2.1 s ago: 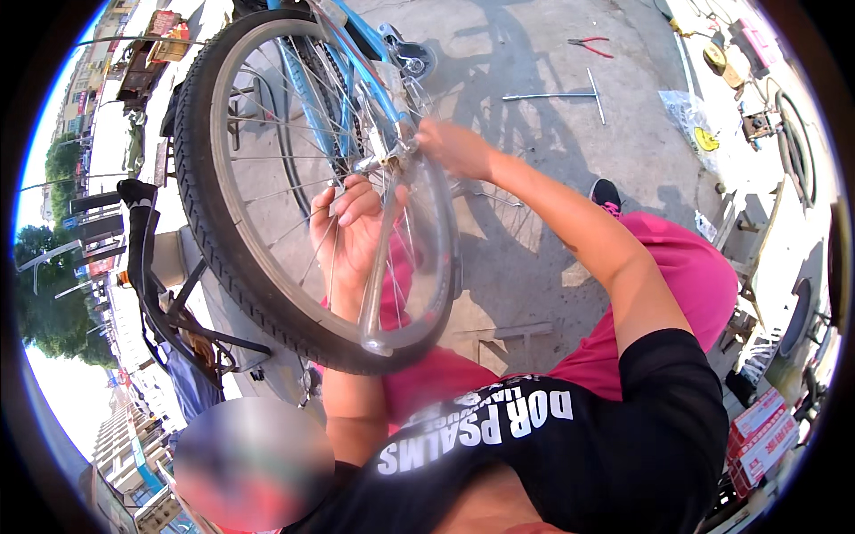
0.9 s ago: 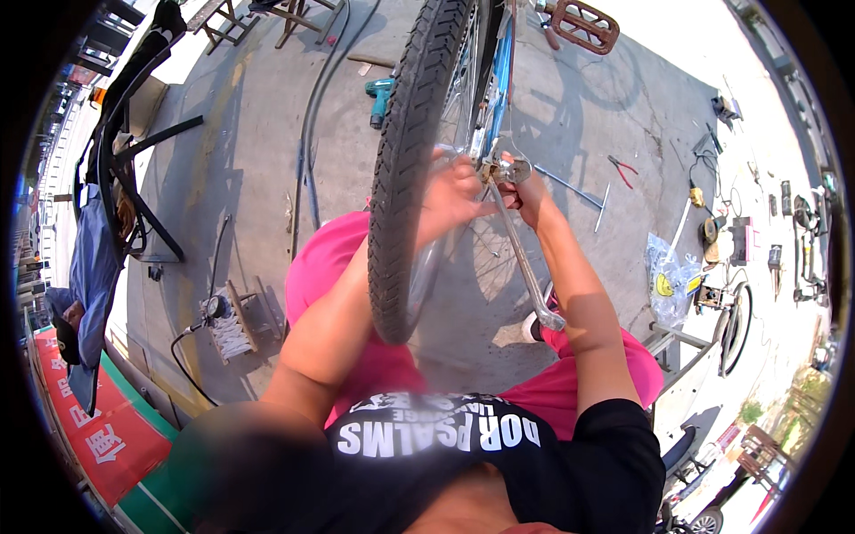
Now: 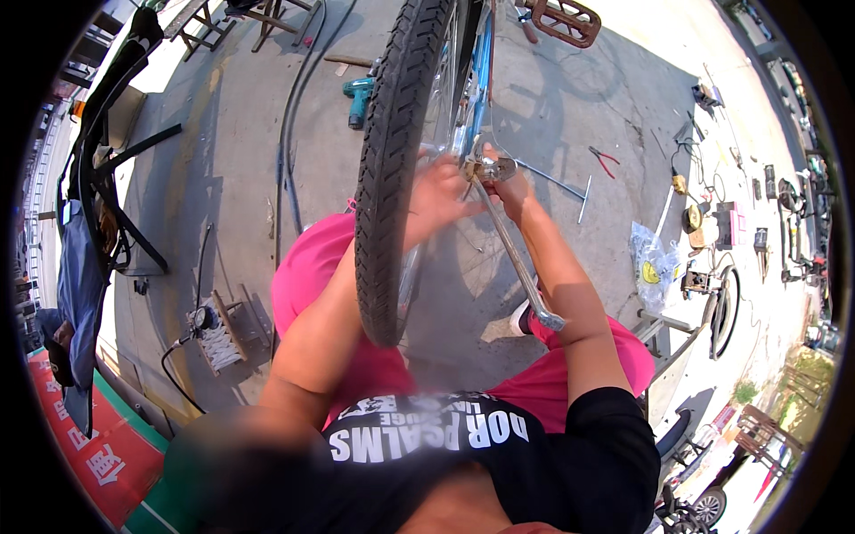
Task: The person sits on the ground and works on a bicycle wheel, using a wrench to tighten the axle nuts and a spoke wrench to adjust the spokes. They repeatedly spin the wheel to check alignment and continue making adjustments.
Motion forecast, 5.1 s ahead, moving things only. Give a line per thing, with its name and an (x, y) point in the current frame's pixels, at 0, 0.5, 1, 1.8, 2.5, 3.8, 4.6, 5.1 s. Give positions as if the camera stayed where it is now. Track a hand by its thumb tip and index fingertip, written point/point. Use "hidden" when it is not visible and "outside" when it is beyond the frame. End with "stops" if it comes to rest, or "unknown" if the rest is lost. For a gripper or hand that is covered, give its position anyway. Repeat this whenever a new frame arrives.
bicycle wheel with black tire: (412, 154) (411, 155) (409, 156) (404, 156) (398, 164) (399, 166) (400, 165) (399, 158)
chrome kickstand: (508, 243) (505, 249) (506, 253) (507, 252) (517, 252) (525, 253) (531, 256) (539, 252)
right hand: (483, 148)/(478, 166) (488, 153)/(481, 164) (489, 151)/(482, 167) (482, 152)/(479, 167) (482, 163)/(474, 170) (483, 161)/(478, 166) (483, 167)/(482, 164) (482, 159)/(479, 166)

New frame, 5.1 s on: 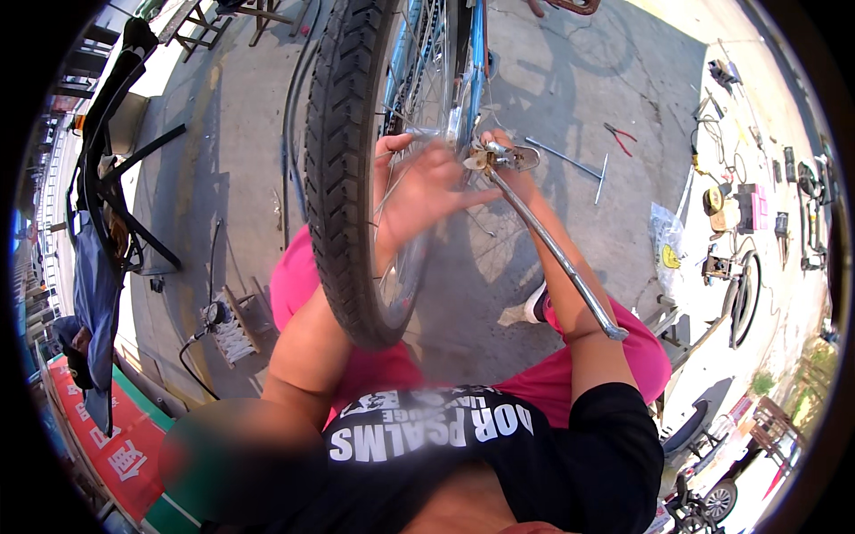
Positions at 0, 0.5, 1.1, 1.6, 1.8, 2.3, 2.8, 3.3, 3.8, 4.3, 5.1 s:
bicycle wheel with black tire: (379, 150) (382, 157) (383, 159) (384, 143) (385, 128) (378, 122) (376, 131) (388, 143) (395, 151) stops
chrome kickstand: (548, 238) (558, 235) (556, 233) (547, 240) (527, 250) (503, 267) (526, 255) (542, 227) (572, 192) (581, 204) (575, 216)
right hand: (481, 140)/(478, 148) (488, 139)/(480, 150) (484, 144)/(480, 147) (480, 149)/(481, 150) (468, 156)/(473, 147) (467, 161)/(475, 147) (475, 154)/(474, 155) (499, 153)/(492, 159) (522, 136)/(514, 135) (511, 156)/(520, 126) (488, 154)/(485, 139)

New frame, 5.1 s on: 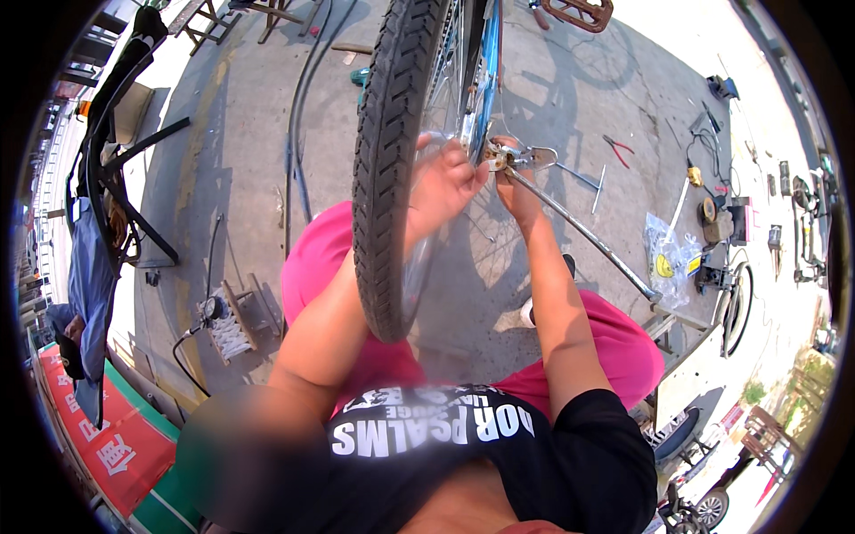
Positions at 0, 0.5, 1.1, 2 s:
bicycle wheel with black tire: (407, 150) (407, 145) (450, 137) (462, 141)
chrome kickstand: (574, 222) (568, 222) (596, 211) (625, 213)
right hand: (493, 159)/(491, 145) (496, 153)/(489, 151) (507, 151)/(498, 145) (527, 151)/(505, 148)

